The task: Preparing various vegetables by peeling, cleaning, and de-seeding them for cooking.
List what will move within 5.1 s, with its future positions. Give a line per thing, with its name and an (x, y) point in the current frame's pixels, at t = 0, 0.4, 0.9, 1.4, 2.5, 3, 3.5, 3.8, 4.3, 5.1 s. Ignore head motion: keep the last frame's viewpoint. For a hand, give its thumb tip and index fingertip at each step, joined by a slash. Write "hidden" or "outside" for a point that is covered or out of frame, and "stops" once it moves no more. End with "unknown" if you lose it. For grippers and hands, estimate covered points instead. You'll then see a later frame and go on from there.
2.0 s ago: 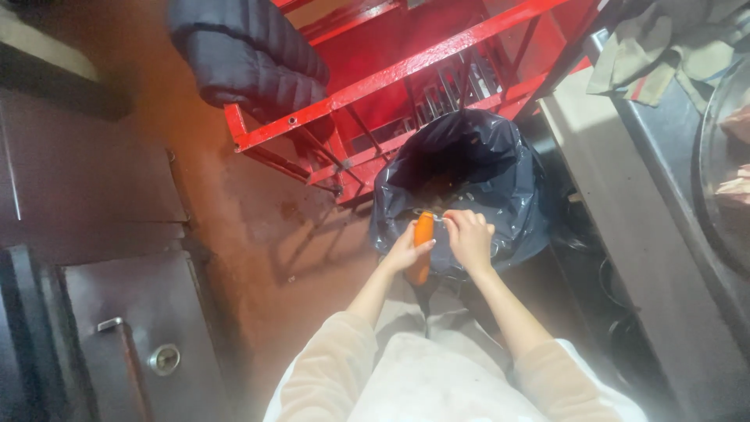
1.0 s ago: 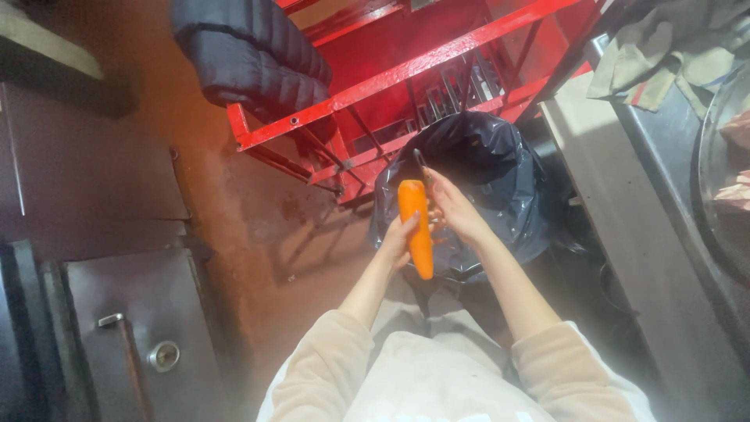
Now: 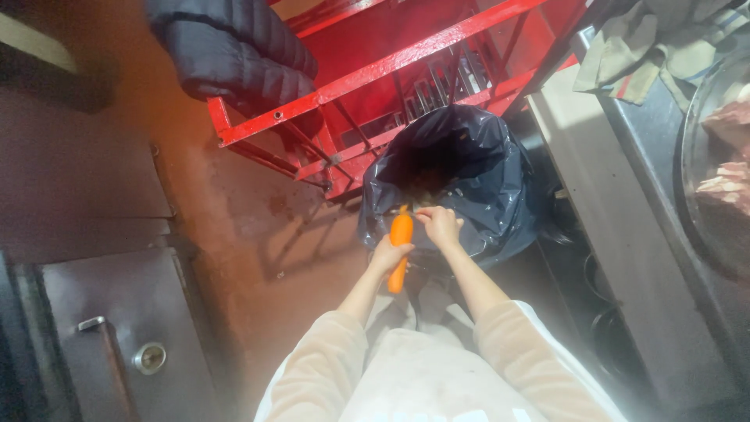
orange carrot: (400, 249) (417, 231) (417, 230) (419, 224) (421, 230) (421, 227) (410, 225) (414, 227) (409, 225) (409, 231)
red-handled vegetable peeler: (420, 215) (440, 207) (453, 206) (435, 188) (452, 206) (444, 195) (430, 208) (447, 201) (428, 213) (438, 217)
left hand: (414, 246)/(409, 239) (426, 242)/(409, 224) (420, 246)/(408, 223) (426, 240)/(409, 208) (431, 243)/(415, 220) (431, 242)/(412, 216) (427, 227)/(405, 206) (428, 235)/(406, 219) (417, 231)/(401, 218) (419, 242)/(405, 214)
right hand: (420, 218)/(421, 214) (445, 210)/(443, 204) (454, 207)/(454, 203) (438, 195)/(436, 199) (454, 207)/(457, 204) (436, 202)/(434, 207) (431, 211)/(431, 204) (451, 204)/(455, 202) (433, 215)/(438, 212) (441, 220)/(444, 220)

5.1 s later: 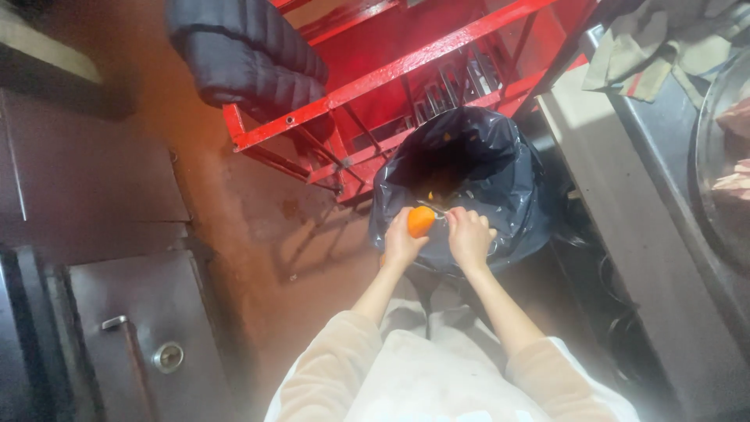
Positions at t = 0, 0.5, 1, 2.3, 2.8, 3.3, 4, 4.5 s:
orange carrot: (417, 227) (420, 225) (425, 201) (636, 277) (704, 314) (607, 271) (719, 289) outside
red-handled vegetable peeler: (445, 213) (566, 219) outside hidden hidden hidden hidden hidden
left hand: (427, 238)/(412, 210) (422, 237)/(419, 208) (451, 213)/(449, 186) (651, 262)/(644, 242) (718, 283)/(712, 280) (614, 231)/(625, 240) outside outside
right hand: (448, 216)/(452, 215) (565, 231)/(565, 216) outside outside outside unknown

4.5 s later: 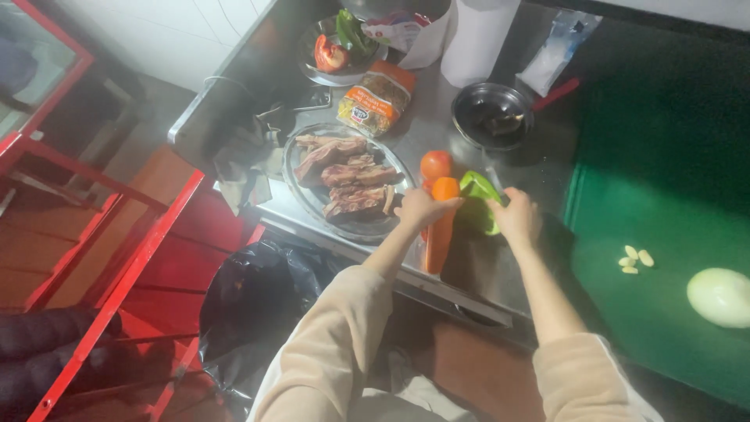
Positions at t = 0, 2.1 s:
orange carrot: (441, 225) outside
red bell pepper half: (429, 223) outside
green bell pepper half: (478, 202) (92, 295)
whole red tomato: (436, 165) (82, 351)
left hand: (461, 201)/(431, 201) outside
right hand: (489, 200)/(505, 191) (124, 320)/(127, 322)

